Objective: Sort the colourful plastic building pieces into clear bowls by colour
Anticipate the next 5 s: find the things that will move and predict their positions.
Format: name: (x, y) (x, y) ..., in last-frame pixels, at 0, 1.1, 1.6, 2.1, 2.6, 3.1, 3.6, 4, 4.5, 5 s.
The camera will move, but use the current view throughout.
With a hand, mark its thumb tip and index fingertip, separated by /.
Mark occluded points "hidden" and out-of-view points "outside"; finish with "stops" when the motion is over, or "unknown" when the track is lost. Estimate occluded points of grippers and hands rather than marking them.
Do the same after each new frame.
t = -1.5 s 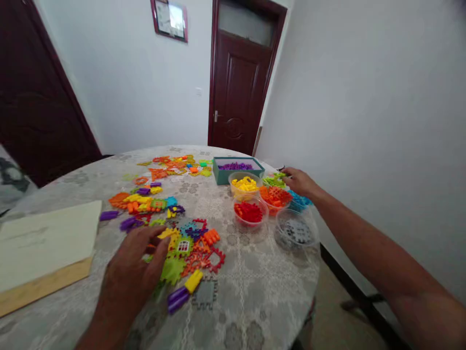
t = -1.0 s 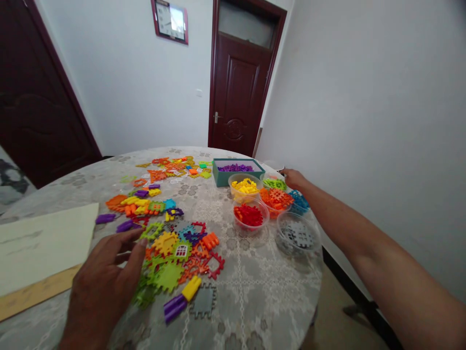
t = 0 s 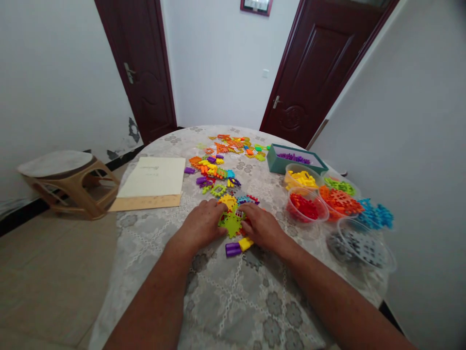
lime green gear pieces: (232, 225) (250, 211) (249, 211) (252, 211) (246, 215) (243, 216) (304, 180) (339, 174) (333, 180) hidden
lime green window tile: (239, 211) (239, 211) (239, 211) (216, 221) (226, 203) hidden hidden hidden hidden hidden
left hand: (223, 229)/(227, 214) (228, 199)/(224, 208) (227, 217)/(230, 208) (213, 233)/(215, 222) (226, 205)/(223, 211) (246, 209)/(243, 213) (237, 201)/(232, 202) (229, 197)/(223, 198) (228, 197)/(222, 198) (240, 239)/(244, 213)
right hand: (243, 223)/(236, 212) (252, 211)/(248, 205) (254, 211)/(252, 201) (254, 210)/(252, 202) (250, 215)/(245, 206) (248, 219)/(242, 208) (306, 189)/(304, 176) (345, 172)/(338, 167) (345, 177)/(338, 170) (276, 245)/(267, 228)

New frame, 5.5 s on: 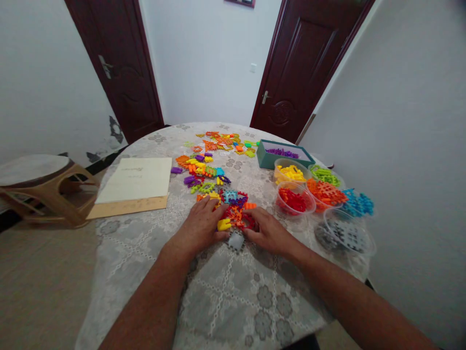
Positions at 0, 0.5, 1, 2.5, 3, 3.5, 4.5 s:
red toothed frame pieces: (249, 223) (243, 226) (251, 214) (244, 225) (308, 188) (295, 194) hidden
yellow peg block: (224, 225) hidden hidden hidden hidden hidden (201, 226)
left hand: (225, 235)/(229, 208) (232, 228)/(236, 221) (225, 212)/(224, 216) (242, 228)/(247, 201) (241, 223)/(246, 208) (235, 218)/(239, 206) (210, 195)/(210, 189)
right hand: (246, 230)/(240, 217) (248, 235)/(242, 222) (255, 223)/(251, 210) (246, 226)/(243, 220) (311, 191)/(308, 188) (308, 188)/(303, 184) (261, 219)/(254, 210)

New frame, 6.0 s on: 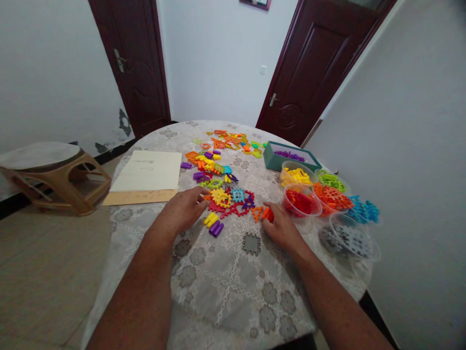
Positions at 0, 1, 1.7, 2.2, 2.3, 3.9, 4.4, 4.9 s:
orange ribbed block: (267, 214) (261, 214) (269, 213) (272, 209) (268, 215) (358, 196) (349, 194) hidden
yellow peg block: (210, 220) (215, 217) (216, 219) (215, 218) (216, 218) hidden (216, 217) (216, 203)
left hand: (207, 201)/(208, 195) (214, 224)/(214, 220) (214, 227)/(212, 217) stops
right hand: (267, 220)/(262, 204) (258, 221)/(256, 208) (262, 212)/(267, 214) (266, 210)/(264, 213) (263, 216)/(260, 216) (356, 197)/(352, 192) (353, 196)/(348, 188) (361, 194)/(353, 186)

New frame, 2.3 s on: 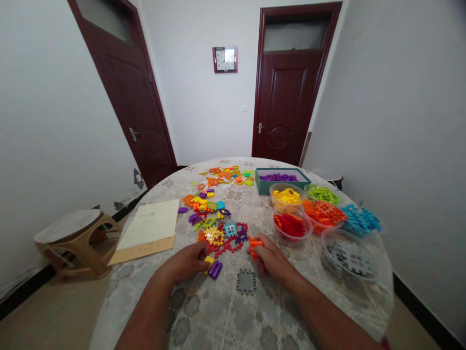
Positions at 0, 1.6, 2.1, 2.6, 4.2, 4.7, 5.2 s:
orange ribbed block: (256, 247) (343, 207) (338, 207) hidden hidden hidden hidden
yellow peg block: (210, 260) hidden (206, 260) (203, 245) hidden hidden hidden
right hand: (253, 249)/(252, 249) (342, 209)/(339, 204) (343, 208)/(337, 199) (344, 206)/(336, 198) (290, 186)/(288, 183) (218, 238)/(213, 223) (217, 243)/(218, 242)

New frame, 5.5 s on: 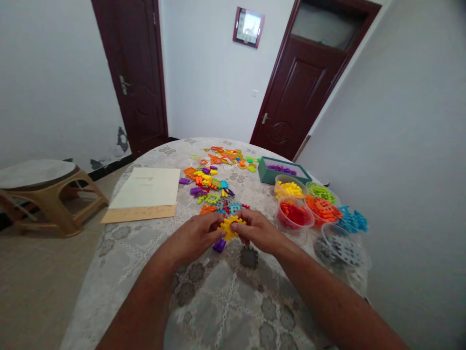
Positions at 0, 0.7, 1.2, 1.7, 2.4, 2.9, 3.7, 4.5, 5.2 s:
yellow gear piece: (231, 227) (292, 174) (289, 183) (286, 183) hidden hidden hidden hidden hidden
light blue square tile: (234, 207) (234, 207) (234, 207) (234, 207) (231, 211) (243, 207) (207, 225) (205, 232) (205, 232)
grey toothed tiles: hidden hidden hidden hidden (227, 208) (227, 208) (231, 212) (234, 208) (224, 222)
dark purple toothed triangle: (246, 215) (246, 215) (246, 215) (246, 215) (247, 221) (248, 226) hidden hidden hidden
left hand: (225, 231)/(225, 234) (231, 225)/(232, 221) (228, 223)/(228, 222) (205, 209)/(204, 207) (206, 230)/(210, 218) unknown
right hand: (231, 226)/(233, 226) (295, 173)/(297, 173) (290, 178)/(294, 178) (292, 174)/(289, 172) (236, 218)/(233, 205) (249, 205)/(248, 202) (230, 220)/(228, 207) (242, 210)/(239, 210) (233, 218)/(227, 214)

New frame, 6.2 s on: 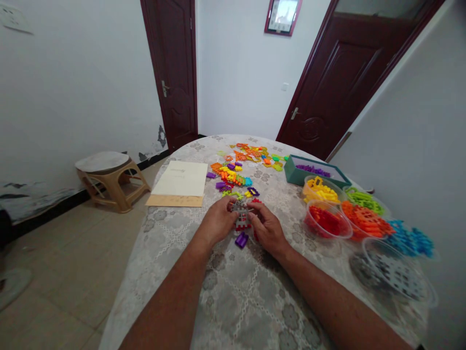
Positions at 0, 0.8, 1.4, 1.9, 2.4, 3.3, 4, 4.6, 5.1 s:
grey toothed tiles: (242, 214) (221, 196) (251, 211) (257, 208) (263, 216) (397, 244) (390, 258) hidden hidden
left hand: (236, 214)/(238, 203) (222, 196)/(217, 182) (244, 207)/(241, 193) (251, 206)/(244, 193) (265, 217)/(260, 205) (240, 195)/(235, 190) (225, 190)/(221, 186) (230, 208)/(232, 198) (231, 216)/(237, 209)
right hand: (250, 215)/(246, 206) (249, 216)/(251, 220) (261, 204)/(258, 212) (270, 197)/(259, 207) (274, 203)/(265, 212) (400, 226)/(396, 225) (391, 239)/(383, 237) (231, 163)/(234, 160) (213, 165)/(224, 164)

